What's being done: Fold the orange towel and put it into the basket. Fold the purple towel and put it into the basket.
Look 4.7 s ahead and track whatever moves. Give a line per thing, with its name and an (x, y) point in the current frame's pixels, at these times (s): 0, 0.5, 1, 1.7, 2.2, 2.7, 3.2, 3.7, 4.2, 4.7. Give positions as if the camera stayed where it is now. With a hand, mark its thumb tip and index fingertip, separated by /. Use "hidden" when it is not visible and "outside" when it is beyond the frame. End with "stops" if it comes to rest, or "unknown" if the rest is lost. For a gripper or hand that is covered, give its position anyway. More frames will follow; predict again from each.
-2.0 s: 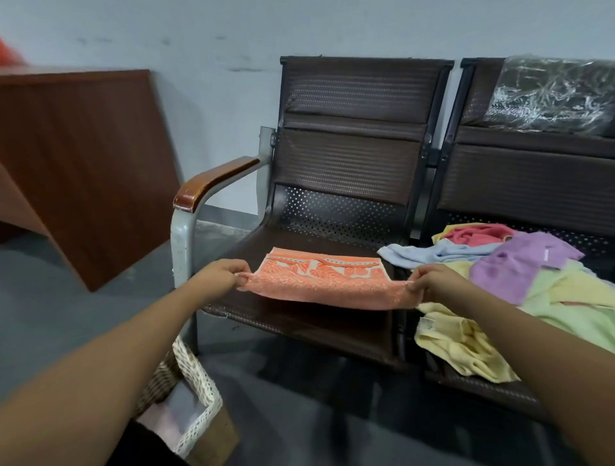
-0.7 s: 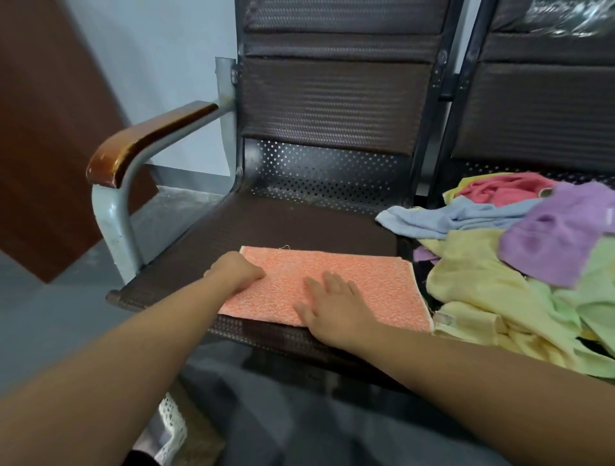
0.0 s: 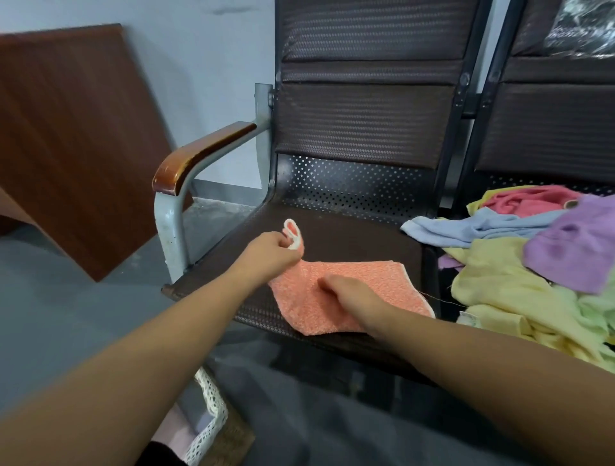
orange patterned towel: (341, 293) (349, 296) (352, 295) (311, 290) (354, 286) (333, 273) (183, 294) (146, 434) (153, 460) (152, 463)
left hand: (296, 249)/(294, 254) (322, 290)/(323, 260) (330, 308)/(320, 270) (291, 264)/(284, 268) (330, 273)/(323, 274) (333, 257)/(331, 259) (156, 274)/(171, 276) (113, 424)/(124, 417) (120, 450)/(116, 440) outside/(128, 429)
right hand: (324, 276)/(317, 288) (340, 284)/(333, 269) (338, 295)/(336, 279) (301, 283)/(299, 286) (365, 280)/(368, 278) (350, 250)/(344, 268) (187, 263)/(200, 273) (146, 400)/(160, 391) (158, 431)/(159, 423) (191, 461)/(152, 434)

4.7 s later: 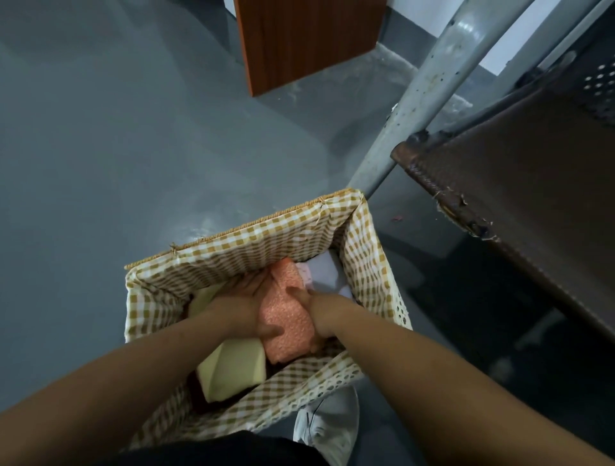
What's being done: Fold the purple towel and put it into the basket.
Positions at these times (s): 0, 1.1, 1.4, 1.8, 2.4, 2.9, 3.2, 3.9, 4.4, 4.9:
left hand: (289, 335)/(269, 268) outside outside outside outside unknown

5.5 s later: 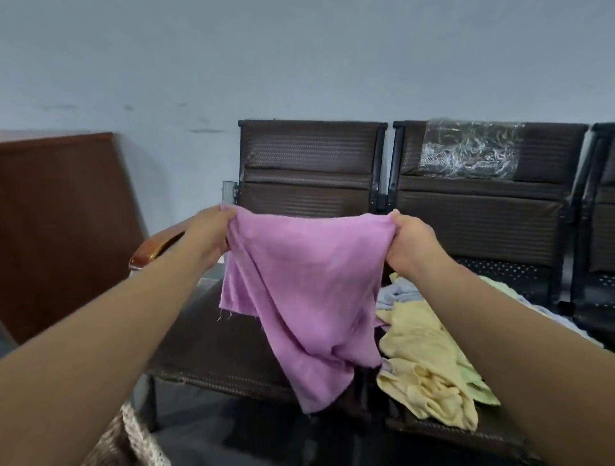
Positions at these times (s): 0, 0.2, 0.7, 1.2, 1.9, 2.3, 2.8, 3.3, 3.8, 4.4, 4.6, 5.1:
purple towel: (307, 293) (306, 265) (302, 300) (300, 293) (279, 306) (267, 228) (286, 327) (286, 330) (285, 356) (281, 343) (283, 343) (290, 340)
left hand: (235, 212)/(243, 218) (224, 171)/(234, 176) (236, 221)/(237, 211) (220, 222)/(224, 220) (209, 243)/(214, 244) (205, 179)/(211, 172) (218, 344)/(217, 335) (213, 342)/(209, 346) (212, 333)/(211, 339) (231, 325)/(210, 324) (231, 334)/(211, 338) (238, 321)/(233, 324)
right hand: (390, 216)/(376, 224) (403, 175)/(403, 174) (381, 251)/(379, 240) (374, 225)/(372, 234) (336, 244)/(333, 231) (334, 193)/(335, 183) (367, 316)/(356, 312) (371, 328)/(369, 330) (357, 329)/(358, 331) (294, 326)/(300, 316) (268, 348)/(274, 331) (274, 332)/(278, 328)

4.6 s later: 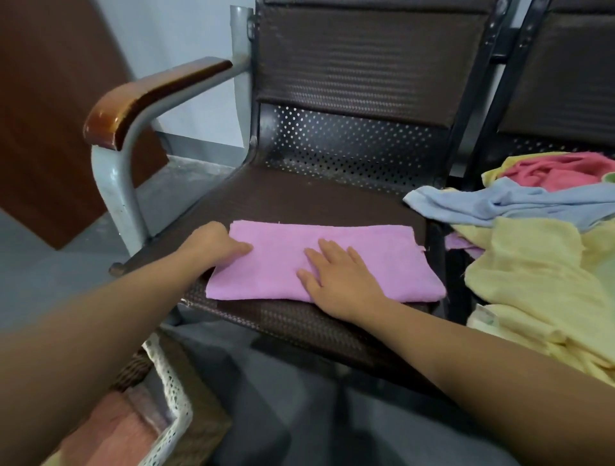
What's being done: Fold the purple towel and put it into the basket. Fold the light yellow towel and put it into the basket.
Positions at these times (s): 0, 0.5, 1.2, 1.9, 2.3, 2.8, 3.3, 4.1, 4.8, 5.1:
purple towel: (322, 262) (333, 264) (356, 262) (322, 265) (348, 262) (309, 240) (46, 269) (118, 401) (133, 390) (146, 389)
left hand: (250, 244)/(223, 247) (256, 231)/(249, 236) (312, 245)/(295, 260) (321, 215)/(313, 224) (311, 242)/(305, 245) (304, 217)/(300, 210) (72, 239)/(74, 214) (109, 405)/(103, 389) (108, 445)/(107, 402) (125, 439)/(139, 396)
right hand: (301, 270)/(309, 246) (311, 251)/(315, 242) (344, 252)/(346, 232) (334, 211)/(318, 243) (360, 251)/(363, 248) (328, 222)/(321, 233) (122, 218)/(139, 231) (139, 377)/(148, 363) (142, 430)/(130, 393) (163, 428)/(144, 395)

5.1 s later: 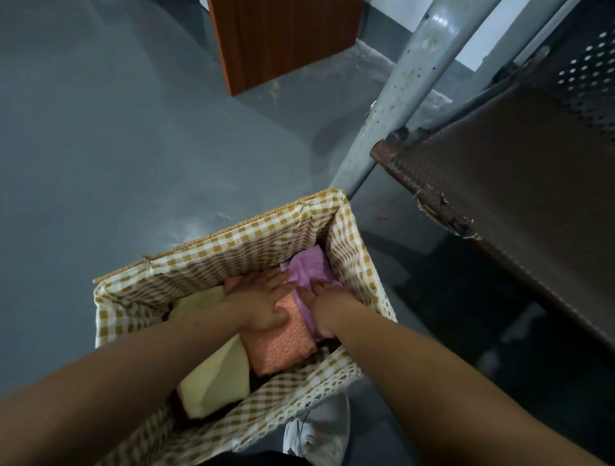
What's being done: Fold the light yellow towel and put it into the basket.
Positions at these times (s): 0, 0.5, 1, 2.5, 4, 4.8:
purple towel: (311, 279) (355, 305) stops
left hand: (290, 314)/(294, 278) (383, 168)/(375, 148) outside unknown
right hand: (316, 322)/(300, 280) (477, 179)/(489, 140) unknown

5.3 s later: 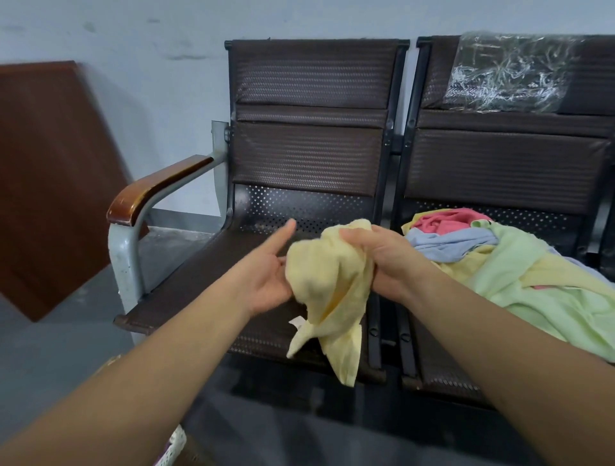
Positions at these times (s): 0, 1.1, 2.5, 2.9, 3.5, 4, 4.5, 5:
light yellow towel: (332, 291) (323, 301) (301, 224) (299, 249) (286, 163) (285, 292) (287, 304) (294, 317)
left hand: (301, 225)/(327, 248) (320, 229)/(313, 255) (177, 135)/(182, 124) (197, 167)/(203, 146) (183, 118)/(184, 111) (204, 312)/(197, 318) (210, 290)/(203, 298) (254, 247)/(250, 243)
right hand: (340, 236)/(333, 235) (344, 236)/(318, 246) (421, 152)/(412, 154) (396, 202)/(387, 191) (384, 100)/(378, 89) (372, 294)/(373, 289) (366, 281)/(370, 287) (319, 236)/(316, 237)

